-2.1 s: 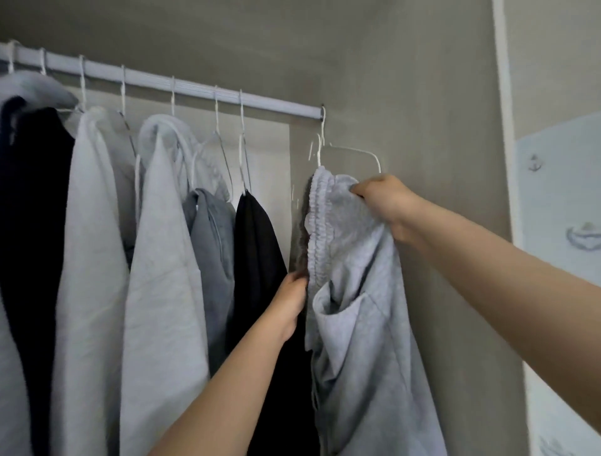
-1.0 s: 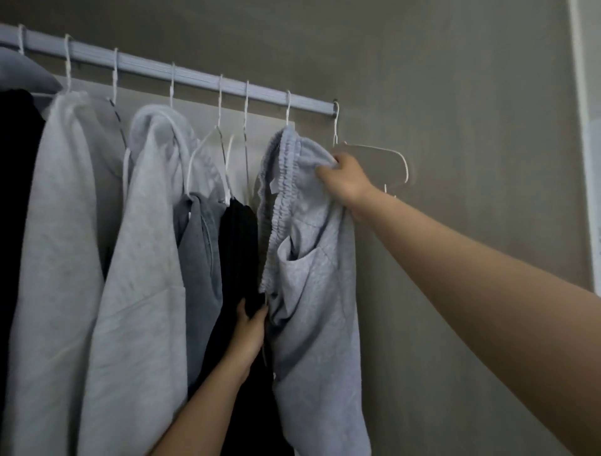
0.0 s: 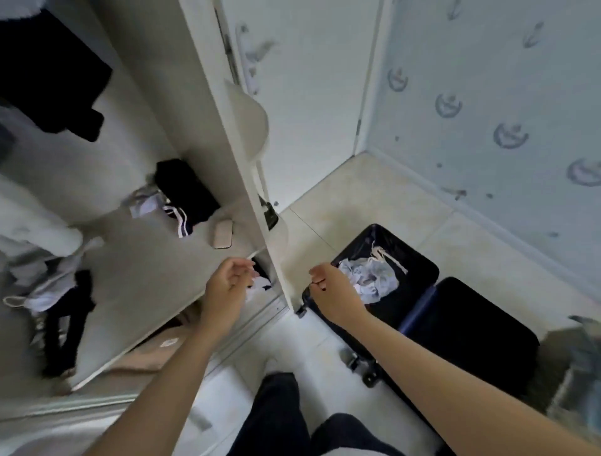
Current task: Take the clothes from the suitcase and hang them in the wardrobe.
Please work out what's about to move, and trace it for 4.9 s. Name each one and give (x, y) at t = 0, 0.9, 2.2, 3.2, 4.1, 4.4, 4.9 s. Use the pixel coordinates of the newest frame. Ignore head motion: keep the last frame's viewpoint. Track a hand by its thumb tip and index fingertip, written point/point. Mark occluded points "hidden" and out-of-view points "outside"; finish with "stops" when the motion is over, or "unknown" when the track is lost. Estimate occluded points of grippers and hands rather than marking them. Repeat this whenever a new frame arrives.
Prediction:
gray shorts with white drawstring: (370, 278) (370, 278) (363, 280) (348, 325) (87, 369) outside outside
left hand: (249, 273)/(254, 269) (338, 286)/(340, 285) (356, 296)/(360, 290) (321, 303)/(322, 301) outside outside unknown
right hand: (314, 284)/(310, 273) (382, 327)/(379, 326) (358, 292)/(355, 299) (365, 318)/(344, 302) (166, 239)/(152, 247) outside unknown

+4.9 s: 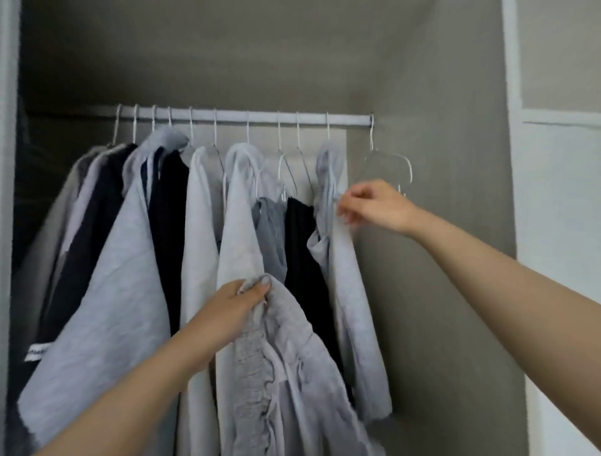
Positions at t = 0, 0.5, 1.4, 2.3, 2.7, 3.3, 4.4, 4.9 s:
gray shorts with white drawstring: (286, 376) (273, 317) (257, 357) outside outside outside outside outside
white wire hanger: (380, 165) (369, 166) (365, 175) outside outside outside outside outside
left hand: (273, 275)/(273, 296) (280, 246)/(254, 260) (260, 252)/(247, 274) outside outside outside outside outside
right hand: (337, 198)/(339, 216) (366, 161)/(376, 156) (361, 207)/(353, 185) outside outside outside outside outside

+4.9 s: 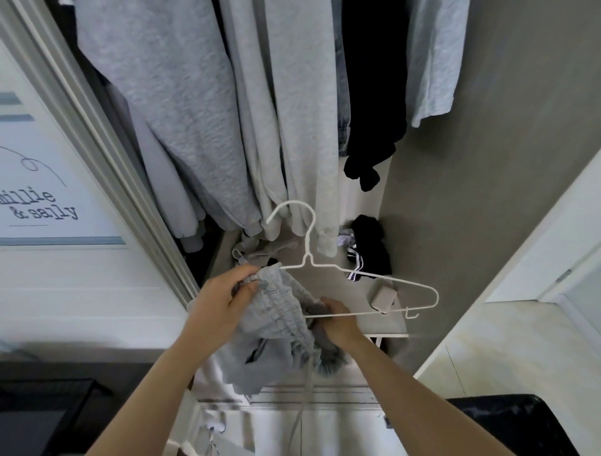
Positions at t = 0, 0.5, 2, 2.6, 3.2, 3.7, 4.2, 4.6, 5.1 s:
gray shorts with white drawstring: (272, 329) (275, 334) (357, 264) (423, 290) outside outside outside outside outside
white wire hanger: (315, 277) (284, 306) (348, 192) (465, 164) outside outside outside outside outside
left hand: (258, 281)/(268, 279) (211, 297)/(230, 286) (306, 205)/(326, 198) (408, 192)/(428, 182) outside outside outside outside outside
right hand: (312, 312)/(311, 317) (372, 301)/(366, 290) (436, 233)/(442, 218) (508, 262)/(507, 292) outside outside outside outside outside

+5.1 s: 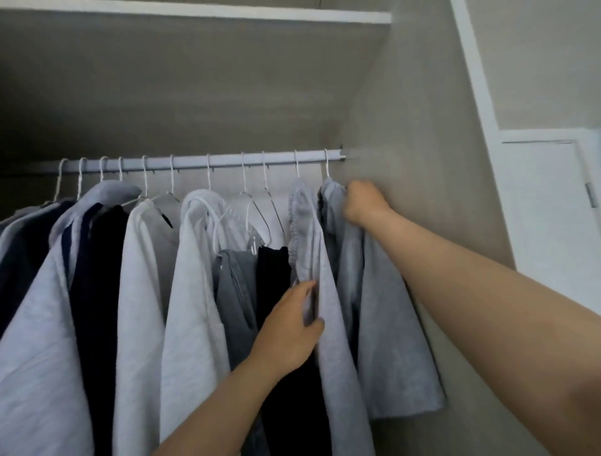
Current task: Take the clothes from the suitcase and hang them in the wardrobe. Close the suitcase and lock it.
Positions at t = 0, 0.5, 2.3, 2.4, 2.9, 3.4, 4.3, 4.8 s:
gray shorts with white drawstring: (380, 306) (387, 374) hidden hidden hidden hidden hidden hidden
left hand: (325, 318)/(324, 279) outside unknown
right hand: (350, 201)/(354, 196) outside unknown

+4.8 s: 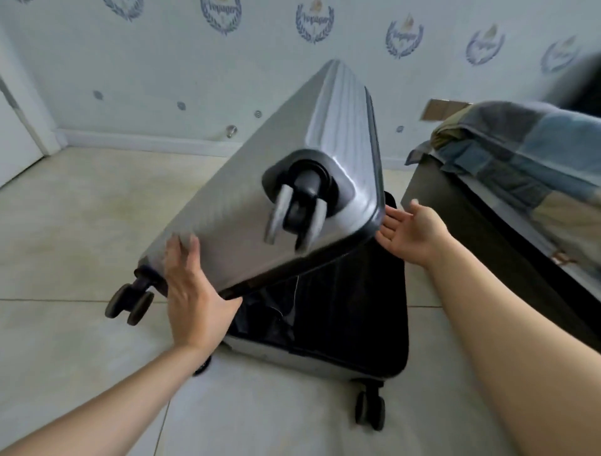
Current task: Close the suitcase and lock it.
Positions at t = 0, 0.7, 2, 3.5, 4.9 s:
silver hard-shell suitcase: (291, 235) (301, 252) (308, 252) (305, 253) (270, 241)
left hand: (242, 294)/(191, 237) (237, 305)/(252, 280) (164, 303)/(171, 307) (258, 325)/(286, 268) (264, 320)/(281, 254)
right hand: (414, 203)/(378, 210) (364, 239)/(380, 234) (264, 306)/(248, 249) (276, 357)/(278, 378) (301, 322)/(307, 333)

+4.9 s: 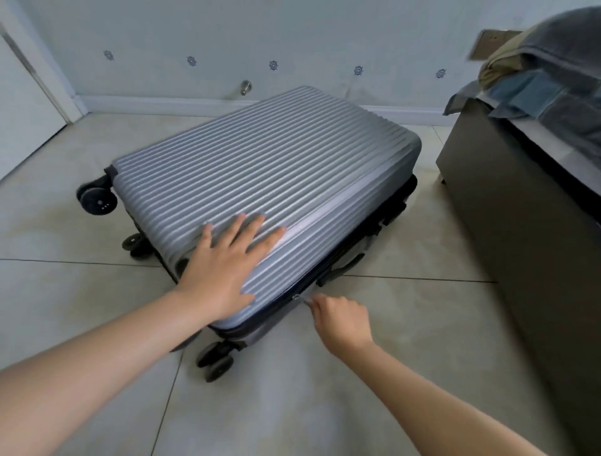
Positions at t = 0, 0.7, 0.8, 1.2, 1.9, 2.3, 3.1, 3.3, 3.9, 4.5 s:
silver hard-shell suitcase: (272, 202) (189, 208) (188, 215) (207, 226) (193, 267) (194, 271) (176, 279) (174, 277) (195, 252) (199, 248)
left hand: (265, 290)/(279, 216) (215, 238)/(224, 205) (260, 220)/(267, 194) (333, 231)/(333, 196) (343, 251)/(337, 200) (335, 258)/(327, 223) (321, 306)/(327, 236) (318, 308)/(324, 239) (329, 214)/(327, 173) (327, 202)/(331, 185)
right hand: (308, 293)/(316, 304) (301, 306)/(310, 323) (287, 336)/(297, 344) (368, 307)/(364, 312) (366, 226)/(346, 225) (347, 237)/(336, 238) (301, 268)/(301, 270) (305, 268)/(303, 266) (359, 238)/(345, 236) (336, 273)/(333, 275)

